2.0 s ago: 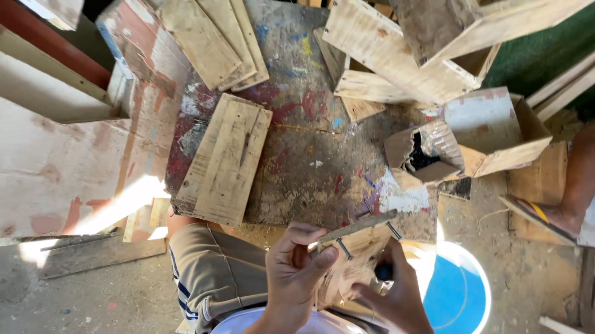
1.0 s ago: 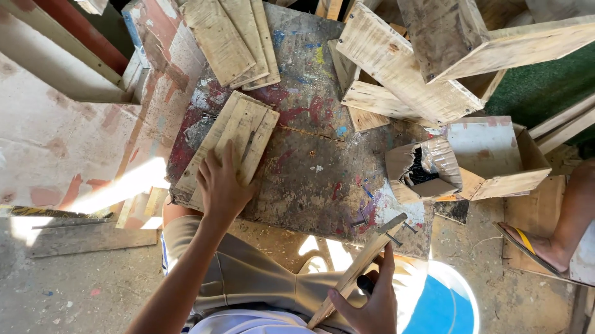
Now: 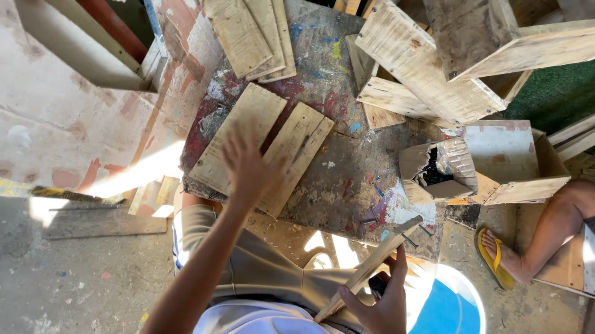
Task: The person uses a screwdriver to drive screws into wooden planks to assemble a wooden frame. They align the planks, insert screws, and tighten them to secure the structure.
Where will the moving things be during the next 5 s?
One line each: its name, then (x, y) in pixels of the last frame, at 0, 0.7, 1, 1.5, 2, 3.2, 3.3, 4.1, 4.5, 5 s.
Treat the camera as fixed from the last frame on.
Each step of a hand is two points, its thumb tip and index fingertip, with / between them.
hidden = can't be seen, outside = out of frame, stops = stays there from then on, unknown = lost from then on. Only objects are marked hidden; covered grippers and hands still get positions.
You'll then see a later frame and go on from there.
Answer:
wooden plank with two screws: (368, 267) (415, 239) (408, 253) (408, 251) (391, 235) (407, 251) (407, 251) (398, 258) (397, 255) (401, 260)
black-handled screwdriver: (377, 285) (426, 254) (424, 263) (415, 242) (407, 225) (431, 246) (431, 247) (425, 255) (425, 254) (429, 259)
plain wooden plank: (238, 137) (295, 141) (327, 168) (301, 164) (321, 183) (340, 129) (343, 124) (341, 191) stops
cracked wooden plank: (290, 160) (290, 160) (290, 160) (290, 160) (290, 160) (290, 160) (290, 160) (277, 155) (284, 160) (235, 136)
left hand: (290, 150)/(250, 116) (297, 166)/(294, 137) (329, 177)/(334, 173) (304, 172)/(307, 152) (311, 196)/(328, 173) (323, 149)/(322, 126) (326, 145)/(325, 123) (297, 177)/(290, 131) (302, 178)/(296, 122) (359, 218)/(342, 160)
right hand: (342, 286)/(401, 242) (398, 246)/(446, 212) (395, 257)/(438, 220) (421, 254)/(391, 230) (390, 227)/(392, 226) (410, 248)/(417, 258) (410, 250)/(415, 257) (404, 253)/(407, 258) (405, 251)/(415, 263) (410, 257)/(412, 262)

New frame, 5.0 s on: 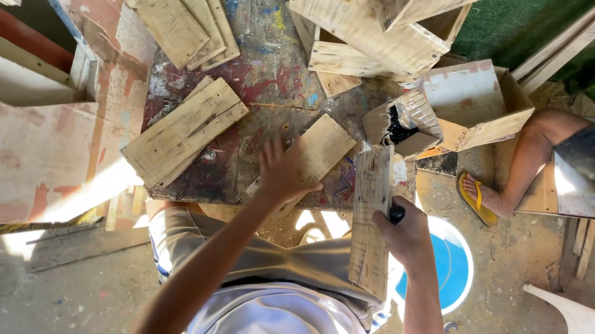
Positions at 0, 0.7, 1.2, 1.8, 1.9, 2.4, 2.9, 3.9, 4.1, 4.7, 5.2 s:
wooden plank with two screws: (371, 221) (311, 198) (354, 183) (344, 185) (345, 185) stops
black-handled screwdriver: (396, 213) (320, 191) (360, 175) (349, 181) stops
plain wooden plank: (303, 165) (254, 137) (250, 137) (273, 130) stops
left hand: (325, 189)/(297, 134) (254, 148)/(259, 126) (259, 140)/(268, 123) (279, 132)/(290, 118) (278, 134)/(289, 119) (280, 134)/(288, 120) (281, 135)/(290, 119) (306, 129)/(315, 114) (305, 130)/(316, 114) (314, 129)/(332, 113) (327, 130)/(342, 114)
right hand: (378, 216)/(381, 220) (306, 200)/(316, 201) (355, 183)/(363, 187) (345, 187)/(349, 189) (344, 186)/(350, 189) (347, 184)/(350, 186) (346, 185)/(348, 181) (343, 185)/(349, 185) (342, 187)/(349, 186) (342, 186)/(347, 184) (345, 184)/(349, 181)

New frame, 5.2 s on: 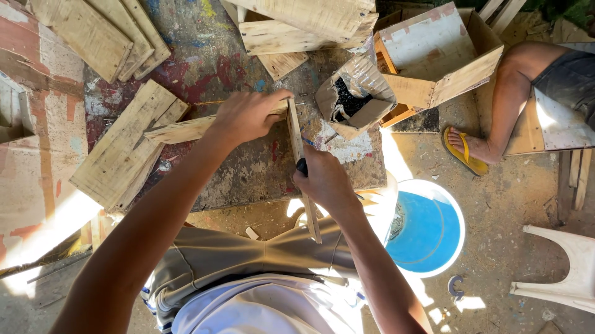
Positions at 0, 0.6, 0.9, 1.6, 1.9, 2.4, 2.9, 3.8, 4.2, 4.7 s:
wooden plank with two screws: (303, 169) (302, 170) (300, 170) (299, 177) (319, 167) (255, 201) (274, 214) (221, 198) (184, 162) (186, 180)
black-handled screwdriver: (302, 167) (301, 167) (298, 167) (294, 177) (309, 204) (289, 240) (328, 199) (307, 143) (252, 140) (245, 164)
plain wooden plank: (218, 124) (218, 127) (215, 135) (216, 140) (223, 146) (192, 161) (240, 141) (224, 117) (227, 130) (224, 135)
left hand: (275, 117)/(288, 96) (310, 117)/(282, 102) (280, 120)/(242, 113) (268, 121)/(258, 116) (279, 127)/(274, 124) (240, 149)/(217, 146) (194, 154)/(215, 150) (195, 123)/(211, 120) (197, 142)/(208, 136) (184, 159)/(191, 153)
right hand: (298, 171)/(303, 166) (296, 176)/(303, 168) (293, 174)/(300, 168) (290, 186)/(300, 174) (316, 198)/(327, 178) (248, 244)/(264, 210) (296, 197)/(307, 212) (247, 133)/(266, 169) (198, 132)/(213, 154) (202, 158)/(231, 181)

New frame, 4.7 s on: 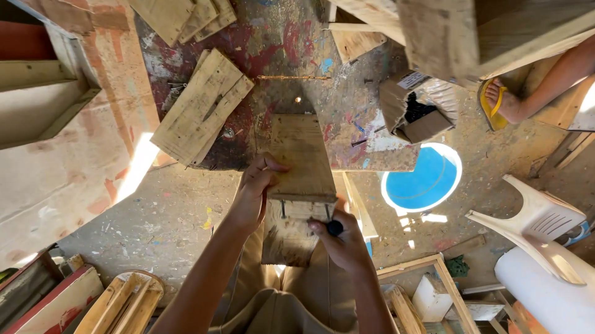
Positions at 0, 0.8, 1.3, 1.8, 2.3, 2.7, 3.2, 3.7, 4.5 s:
wooden plank with two screws: (294, 232) (300, 225) (301, 223) (312, 244) (312, 242) (302, 226) (292, 213) (289, 222) (281, 225)
black-handled screwdriver: (334, 227) (329, 226) hidden hidden hidden (331, 231) (328, 218) (328, 224) (323, 222)
plain wooden plank: (300, 156) (290, 150) (291, 151) (293, 149) (291, 148) (292, 145) (296, 146) (294, 143) (292, 141)
left hand: (270, 177)/(274, 171) (266, 192)/(272, 180) (271, 193)/(277, 181) (276, 189)/(282, 179) (274, 188)/(279, 178) (274, 180)/(278, 176) (276, 185)/(282, 175) (274, 178)/(281, 171) (269, 167)/(279, 160)
right hand: (303, 216)/(323, 235) (306, 221)/(309, 223) (311, 211)/(320, 206) (324, 241)/(337, 229) (324, 237)/(334, 229) (310, 226)/(318, 229) (306, 208)/(304, 206) (306, 215)/(309, 223) (301, 212)/(301, 219)

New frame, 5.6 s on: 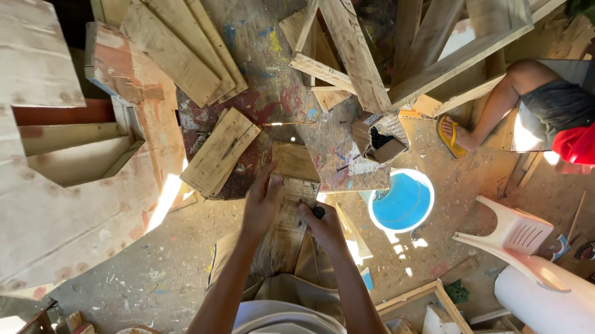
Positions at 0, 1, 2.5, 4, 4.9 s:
black-handled screwdriver: (317, 212) (320, 212) (328, 204) (332, 202) (336, 203)
left hand: (276, 172)/(277, 157) (277, 182)/(274, 163) (277, 185)/(271, 164) (281, 180)/(278, 163) (284, 183)/(282, 165)
right hand: (300, 203)/(305, 218) (303, 207)/(305, 216) (317, 193)/(322, 180) (321, 192)/(326, 178) (325, 193)/(329, 179)

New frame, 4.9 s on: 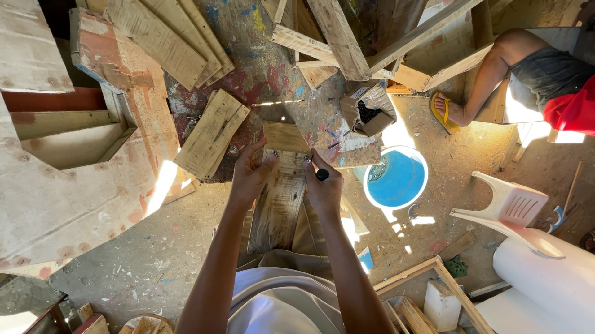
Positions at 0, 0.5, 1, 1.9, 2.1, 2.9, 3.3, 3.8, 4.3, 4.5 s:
wooden plank with two screws: (278, 201) (275, 200) (280, 199) (285, 198) (288, 190) (296, 182) (296, 183) (302, 180) stops
black-handled screwdriver: (322, 174) (317, 172) (326, 172) (331, 179) (333, 178) (329, 174) (331, 176) (334, 178) stops
left hand: (270, 158)/(267, 141) (263, 157)/(260, 141) (273, 151)/(267, 132) (274, 166)/(267, 151) (280, 166)/(269, 152) (285, 188)/(272, 170) (285, 188)/(270, 169) (291, 188)/(278, 165) (293, 189)/(281, 168) (291, 183)/(281, 165)
right hand: (310, 165)/(314, 152) (304, 165)/(309, 151) (308, 163)/(315, 150) (312, 172)/(318, 160) (312, 172)/(317, 157) (316, 177)/(318, 166) (315, 180)/(319, 165) (323, 183)/(326, 170) stops

